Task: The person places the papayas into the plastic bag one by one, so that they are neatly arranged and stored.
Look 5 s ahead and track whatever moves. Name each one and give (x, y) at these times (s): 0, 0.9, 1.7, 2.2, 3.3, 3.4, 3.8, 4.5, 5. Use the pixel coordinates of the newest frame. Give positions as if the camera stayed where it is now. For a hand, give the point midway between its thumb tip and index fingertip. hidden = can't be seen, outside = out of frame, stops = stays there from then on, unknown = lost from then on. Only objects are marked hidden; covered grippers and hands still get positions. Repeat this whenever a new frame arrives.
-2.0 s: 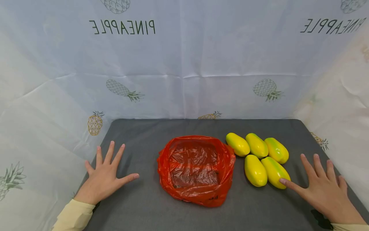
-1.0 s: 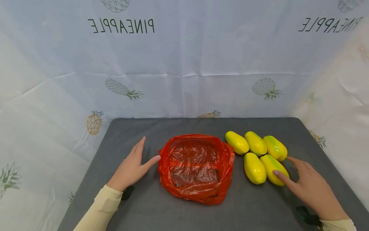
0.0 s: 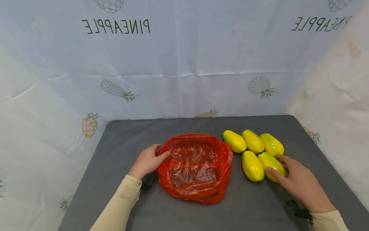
yellow papaya: (272, 167) (275, 164) (244, 142) (204, 141) (177, 150) (176, 151) (176, 152) stops
right hand: (276, 164) (278, 162) (243, 141) (203, 139) (174, 150) (174, 150) (173, 151) stops

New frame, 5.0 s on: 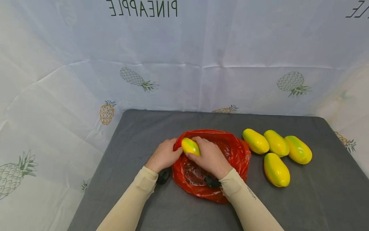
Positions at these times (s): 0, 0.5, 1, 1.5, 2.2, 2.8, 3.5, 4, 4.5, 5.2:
yellow papaya: (277, 170) (277, 170) (277, 170) (277, 170) (279, 171) (279, 171) (280, 169) (268, 155) (245, 147) (222, 146)
right hand: (189, 148) (196, 144) (238, 149) (271, 164) (278, 168) (277, 168) (277, 167) (265, 152) (243, 145) (221, 144)

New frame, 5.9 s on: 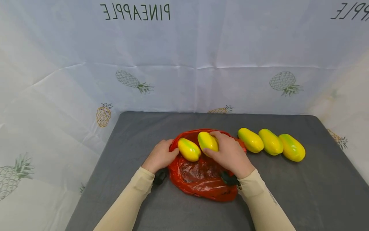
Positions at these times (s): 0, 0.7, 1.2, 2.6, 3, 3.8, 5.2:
right hand: (207, 143) (205, 141) (205, 140) (202, 142) (203, 142) (240, 140) (297, 142)

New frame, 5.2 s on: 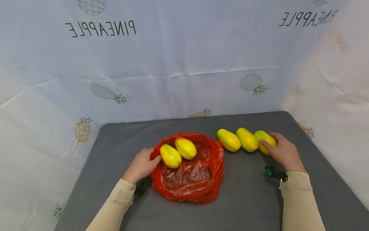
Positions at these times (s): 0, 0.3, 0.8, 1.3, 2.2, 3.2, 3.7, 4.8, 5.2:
yellow papaya: (266, 142) (266, 142) (268, 142) (272, 140) (263, 133) (242, 136) (232, 138) (188, 155) (177, 163)
right hand: (269, 137) (269, 138) (271, 137) (276, 136) (264, 129) (241, 133) (231, 136) (185, 154) (175, 164)

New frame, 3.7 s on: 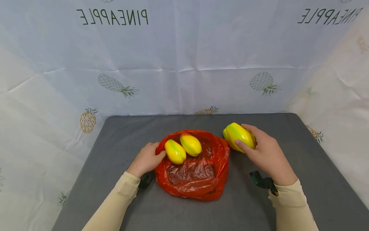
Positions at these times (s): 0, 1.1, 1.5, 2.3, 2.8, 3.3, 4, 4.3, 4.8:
yellow papaya: (240, 137) (195, 152) (183, 160) (175, 169) (175, 171) (174, 174) stops
right hand: (240, 135) (192, 151) (180, 160) (171, 171) (170, 173) (169, 175) stops

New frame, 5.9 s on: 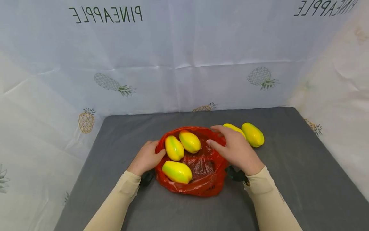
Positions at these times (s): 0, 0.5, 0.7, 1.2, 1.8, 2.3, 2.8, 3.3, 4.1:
right hand: (209, 137) (256, 122) (259, 124) (256, 128) (255, 129) (256, 129) stops

